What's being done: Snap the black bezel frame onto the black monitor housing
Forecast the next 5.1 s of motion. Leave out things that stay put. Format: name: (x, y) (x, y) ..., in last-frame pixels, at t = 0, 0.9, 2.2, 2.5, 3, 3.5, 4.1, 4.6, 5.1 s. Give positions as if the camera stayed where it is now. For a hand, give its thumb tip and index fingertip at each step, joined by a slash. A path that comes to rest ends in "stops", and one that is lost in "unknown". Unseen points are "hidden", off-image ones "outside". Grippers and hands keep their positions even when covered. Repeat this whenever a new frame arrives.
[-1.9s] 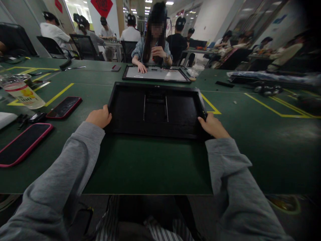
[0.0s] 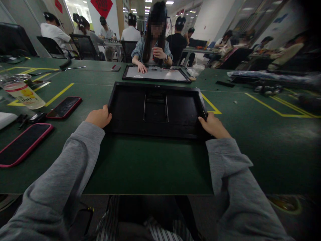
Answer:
black bezel frame: (155, 109) (158, 102) (163, 93) (160, 100) (156, 107) stops
left hand: (112, 114)/(106, 108) (108, 104)/(104, 97) (106, 98)/(102, 85) (109, 104)/(107, 95) (109, 109)/(109, 103) (109, 109)/(108, 104) stops
right hand: (199, 118)/(207, 116) (210, 113)/(213, 109) (221, 109)/(233, 96) (210, 113)/(216, 104) (205, 114)/(210, 108) (204, 115)/(208, 110) stops

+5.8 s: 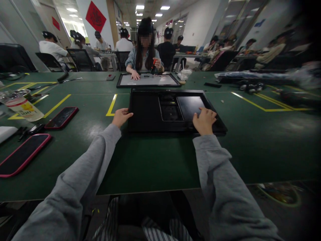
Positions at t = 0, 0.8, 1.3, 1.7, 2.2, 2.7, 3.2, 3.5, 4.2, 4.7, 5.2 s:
black bezel frame: (172, 110) (159, 111) (145, 112) (145, 111) (148, 90) (143, 103) (143, 113) (143, 112) (144, 112) (143, 111) (146, 87)
black monitor housing: (172, 112) (160, 112) (145, 114) stops
left hand: (133, 114)/(129, 110) (120, 109)/(115, 104) (105, 113)/(102, 110) (107, 116)/(104, 109) (93, 109)/(82, 97) (98, 112)/(95, 102) (102, 118)/(100, 111) (102, 118)/(100, 112) (103, 118)/(100, 112) (102, 116)/(98, 108) (86, 109)/(74, 96)
right hand: (195, 115)/(200, 109) (187, 115)/(187, 107) (187, 117)/(190, 110) (188, 115)/(189, 109) (202, 108)/(211, 95) (192, 112)/(194, 102) (187, 117)/(188, 109) stops

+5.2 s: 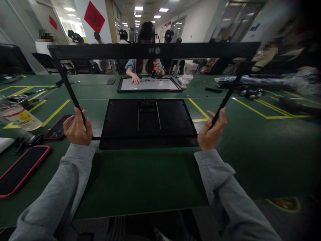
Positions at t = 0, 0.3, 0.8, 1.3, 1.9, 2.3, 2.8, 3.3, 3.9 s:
black bezel frame: (150, 97) (147, 114) (147, 120) (147, 121) (147, 121) (147, 121) (148, 113) (151, 110) (148, 120)
left hand: (88, 121)/(75, 108) (100, 124)/(98, 113) (104, 127)/(103, 118) (105, 127)/(103, 118) (105, 128)/(103, 118) (105, 128)/(102, 118) (100, 123)/(93, 111) (101, 124)/(95, 111) (105, 127)/(101, 117)

